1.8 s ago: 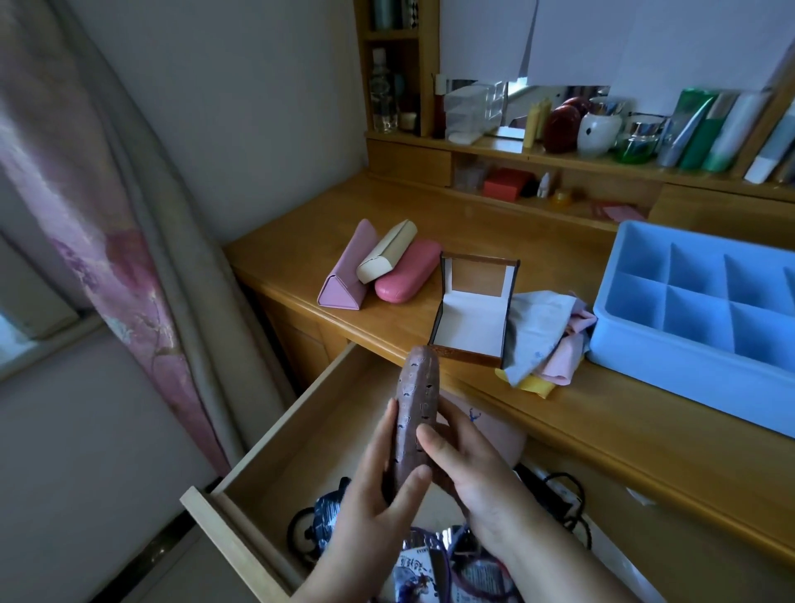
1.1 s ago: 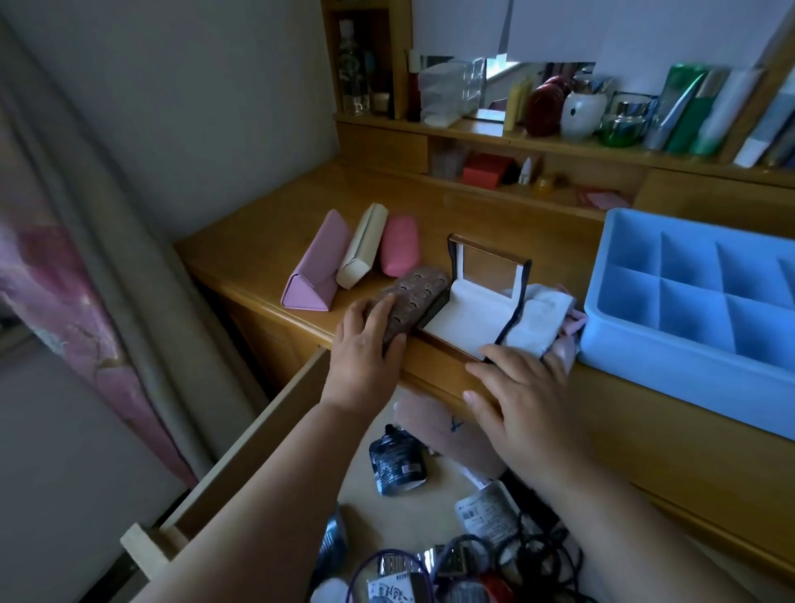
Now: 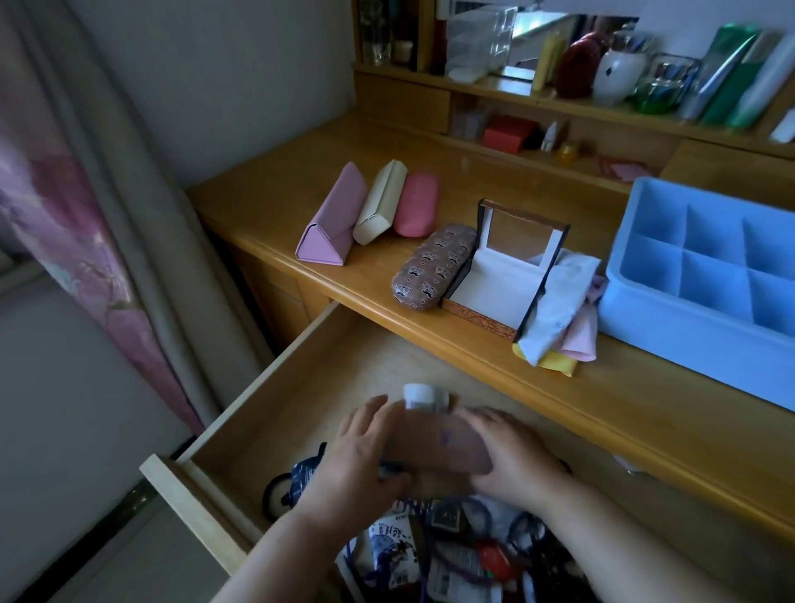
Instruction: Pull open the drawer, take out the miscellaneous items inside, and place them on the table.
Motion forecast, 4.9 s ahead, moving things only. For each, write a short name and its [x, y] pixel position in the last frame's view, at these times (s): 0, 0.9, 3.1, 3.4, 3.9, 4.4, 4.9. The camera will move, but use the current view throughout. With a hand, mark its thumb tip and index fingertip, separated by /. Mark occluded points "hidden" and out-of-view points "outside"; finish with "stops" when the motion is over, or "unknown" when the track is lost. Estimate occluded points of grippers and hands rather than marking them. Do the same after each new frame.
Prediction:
beige-pink glasses case: [437, 441] [372, 304] [413, 221] stops
left hand: [410, 474]/[407, 399] [322, 323]/[345, 319] unknown
right hand: [464, 471]/[450, 399] [438, 475]/[432, 442] unknown

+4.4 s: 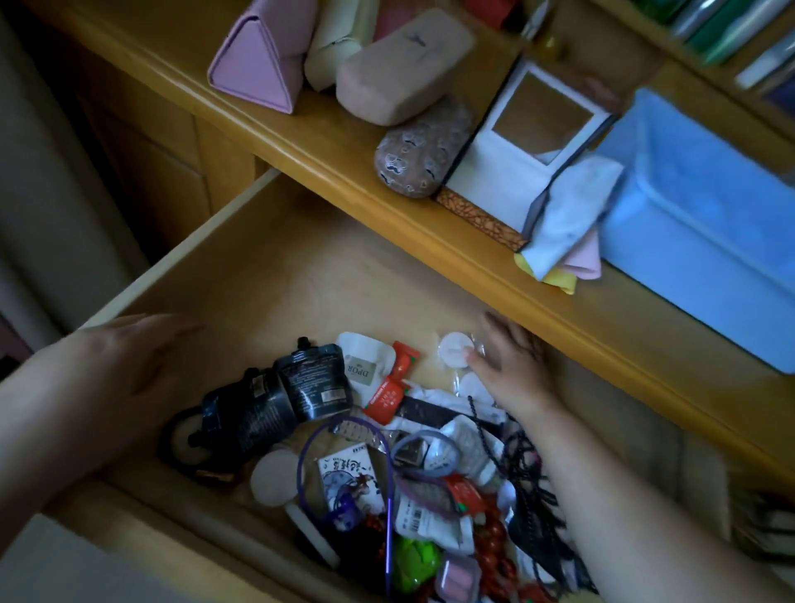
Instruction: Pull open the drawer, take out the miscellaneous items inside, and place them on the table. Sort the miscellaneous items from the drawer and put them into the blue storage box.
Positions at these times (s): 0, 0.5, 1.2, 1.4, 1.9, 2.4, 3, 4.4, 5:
clear bag of white floss picks: hidden [595, 513] [551, 530] [521, 558] [574, 569] [625, 506] [780, 410] outside outside
turquoise tissue pack: hidden hidden hidden hidden outside outside [605, 542] [632, 518] outside
black spouted pouch: hidden hidden hidden hidden [555, 539] [555, 539] [555, 539] [569, 522] [643, 563]
right hand: [464, 350]/[479, 309] [578, 406]/[578, 391] [534, 578]/[553, 474] outside/[501, 523] outside/[596, 531] [627, 556]/[623, 525] outside [614, 523]/[604, 481] outside

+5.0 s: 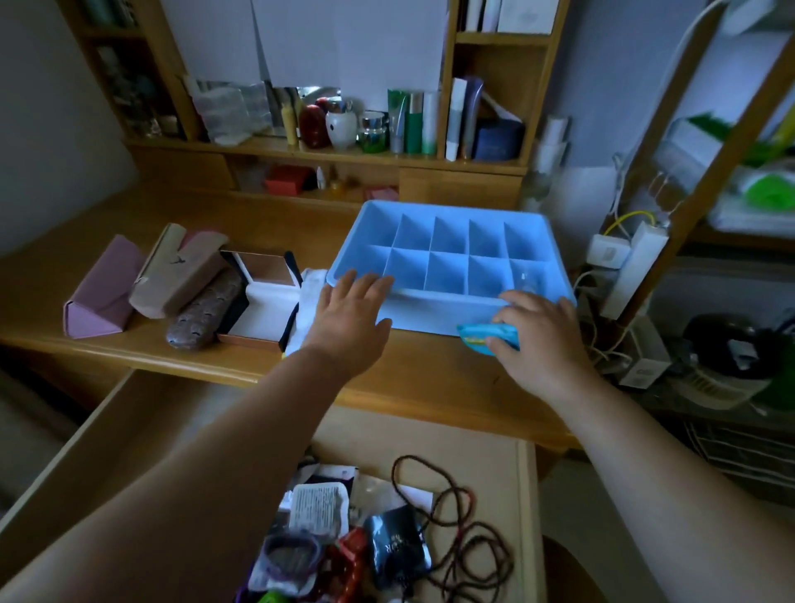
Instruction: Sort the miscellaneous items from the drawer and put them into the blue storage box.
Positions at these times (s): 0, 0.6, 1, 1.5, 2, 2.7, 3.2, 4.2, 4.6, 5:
blue divided storage box: [450, 265] [445, 310] [446, 327] stops
turquoise tissue pack: [488, 336] [494, 392] [533, 379] [460, 513] [460, 493] [467, 520] stops
black keychain charm: outside outside outside outside outside [468, 516] [486, 334] [482, 363] stops
round black charm with cord: outside outside outside outside outside outside outside [479, 504] [481, 346] [491, 347]
black spouted pouch: [397, 545] [397, 545] [397, 545] [402, 552] [360, 550] [361, 576] stops
left hand: [385, 315]/[383, 271] [363, 376]/[370, 352] [351, 377]/[358, 345] [392, 566]/[402, 490] [374, 562]/[375, 518] [374, 566]/[386, 531] [366, 557]/[379, 524] [321, 534]/[328, 508] [313, 533]/[320, 502] [321, 546]/[336, 524]
right hand: [488, 337]/[493, 322] [497, 403]/[498, 390] [521, 384]/[526, 378] [470, 533]/[447, 493] [461, 556]/[454, 534] [454, 555]/[455, 511] [484, 350]/[492, 341] [463, 530]/[469, 502] [468, 339]/[486, 339] [485, 346]/[486, 326]

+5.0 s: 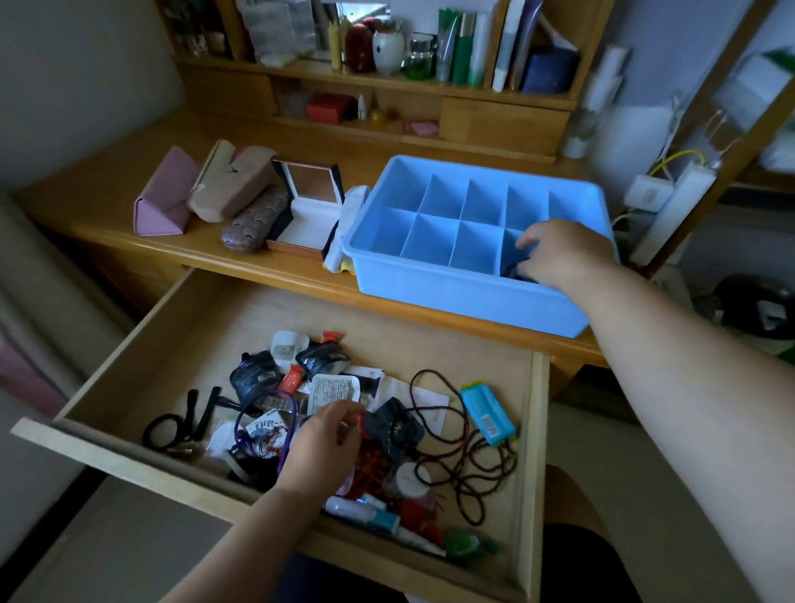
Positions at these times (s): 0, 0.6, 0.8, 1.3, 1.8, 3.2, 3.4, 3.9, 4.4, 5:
bright red bead bracelet: hidden hidden [367, 452] [379, 379] [387, 228] [380, 247] stops
pale pink bead bracelet: hidden hidden hidden hidden hidden [394, 314] [441, 212] [386, 246] [377, 240] hidden
dark red bead string: hidden hidden hidden [362, 465] [362, 465] [362, 465] [381, 461] [366, 428] [373, 359] [384, 239]
left hand: [353, 422]/[366, 408] [373, 479]/[368, 430] [354, 462]/[353, 446] [362, 360]/[384, 372] [308, 395]/[318, 382] [350, 371]/[359, 385] [365, 452]/[376, 444] [364, 410]/[375, 415] [377, 356]/[384, 319] [285, 413]/[296, 397]
right hand: [515, 266]/[517, 249] [397, 463]/[379, 449] [401, 465]/[400, 452] [362, 395]/[350, 364] [398, 215]/[371, 195] [383, 323]/[365, 323] [433, 216]/[429, 251] [374, 200]/[386, 224] [352, 344]/[339, 342] [385, 217]/[389, 213]

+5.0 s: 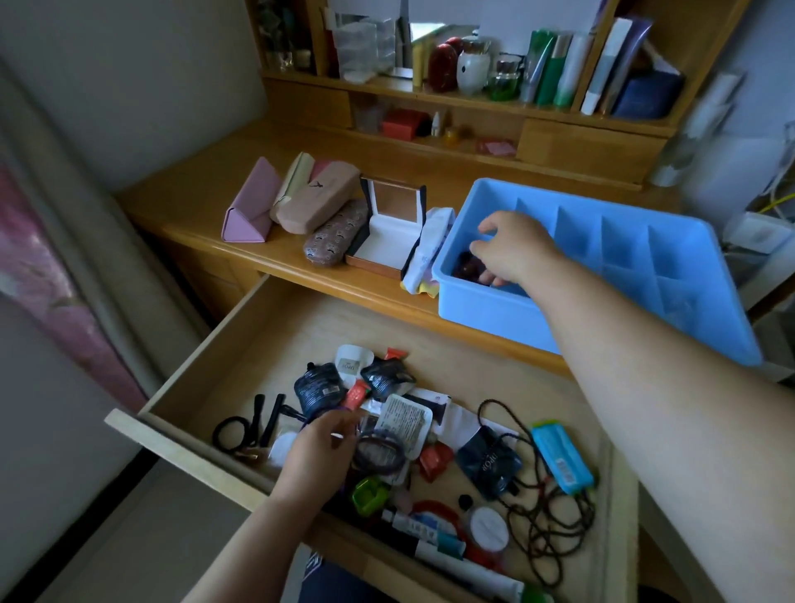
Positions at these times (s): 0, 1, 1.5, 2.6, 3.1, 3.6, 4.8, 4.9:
lavender bangle: [378, 451] [470, 372] [514, 283] stops
long white packet with black strip: hidden hidden hidden [410, 406] [410, 406] [410, 406] [479, 378] [492, 368]
black spouted pouch: [489, 461] [489, 461] [489, 461] [489, 461] [508, 471] hidden [566, 515] [566, 515]
white printed pouch: [404, 424] [404, 424] [404, 424] [404, 424] [453, 450] [486, 455] [495, 494] [495, 494]
white printed pouch: hidden [391, 462] [391, 462] [391, 462] [424, 483] [460, 505] [450, 513] [450, 513]
long dark cord necklace: [542, 510] [542, 510] [542, 510] [533, 511] [538, 530] [545, 456] stops
left hand: [353, 433]/[366, 418] [403, 422]/[410, 419] [364, 432]/[378, 418] [356, 421]/[358, 389] [438, 469]/[442, 422] [463, 477]/[439, 448] [455, 387]/[462, 373] [473, 385]/[472, 382]
right hand: [475, 244]/[476, 238] [482, 371]/[482, 325] [536, 248]/[527, 252] [532, 542]/[539, 508] [506, 501]/[511, 494] [469, 483]/[480, 414] [494, 399]/[494, 367] [522, 369]/[508, 371]

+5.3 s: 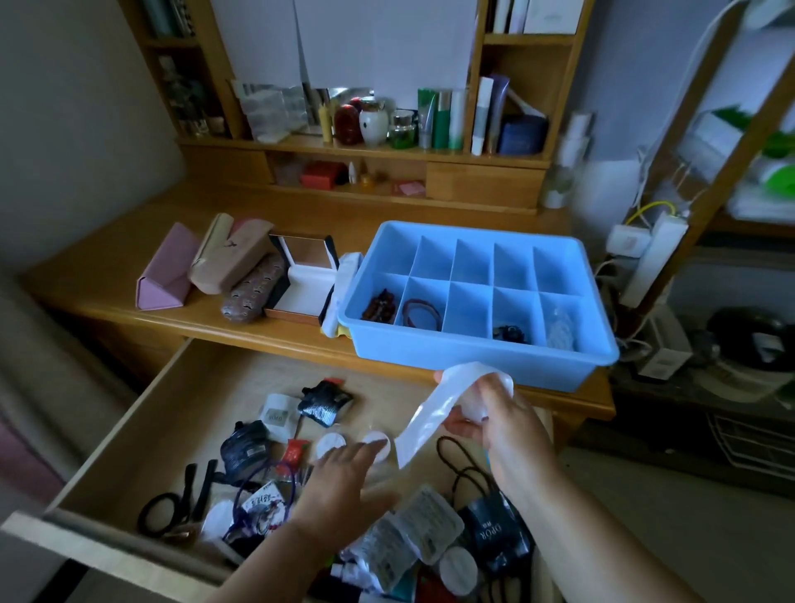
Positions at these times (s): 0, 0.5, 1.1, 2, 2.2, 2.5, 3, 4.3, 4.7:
long white packet with black strip: [447, 398] [430, 379] [510, 301] [471, 313] stops
long white sealed packet: [398, 463] [398, 463] [398, 463] [393, 438] [394, 430] [413, 398] [500, 281] [463, 314] [468, 316]
small clear case of hair clips: [306, 477] [306, 477] [306, 477] [306, 477] [306, 477] [306, 477] hidden [310, 460] [389, 428]
left hand: [404, 486]/[389, 431] [404, 397]/[423, 374] [374, 430]/[360, 390] [375, 435]/[385, 431] [371, 413]/[374, 429] [409, 402]/[419, 385] [340, 431]/[346, 401] [314, 462]/[311, 445] [383, 426]/[388, 413]
right hand: [472, 372]/[439, 373] [459, 393]/[440, 382] [506, 278]/[502, 286] [394, 434]/[392, 418] [413, 426]/[419, 448] [412, 384]/[391, 391] [507, 258]/[508, 252] [460, 327]/[480, 316] [360, 407]/[347, 410]

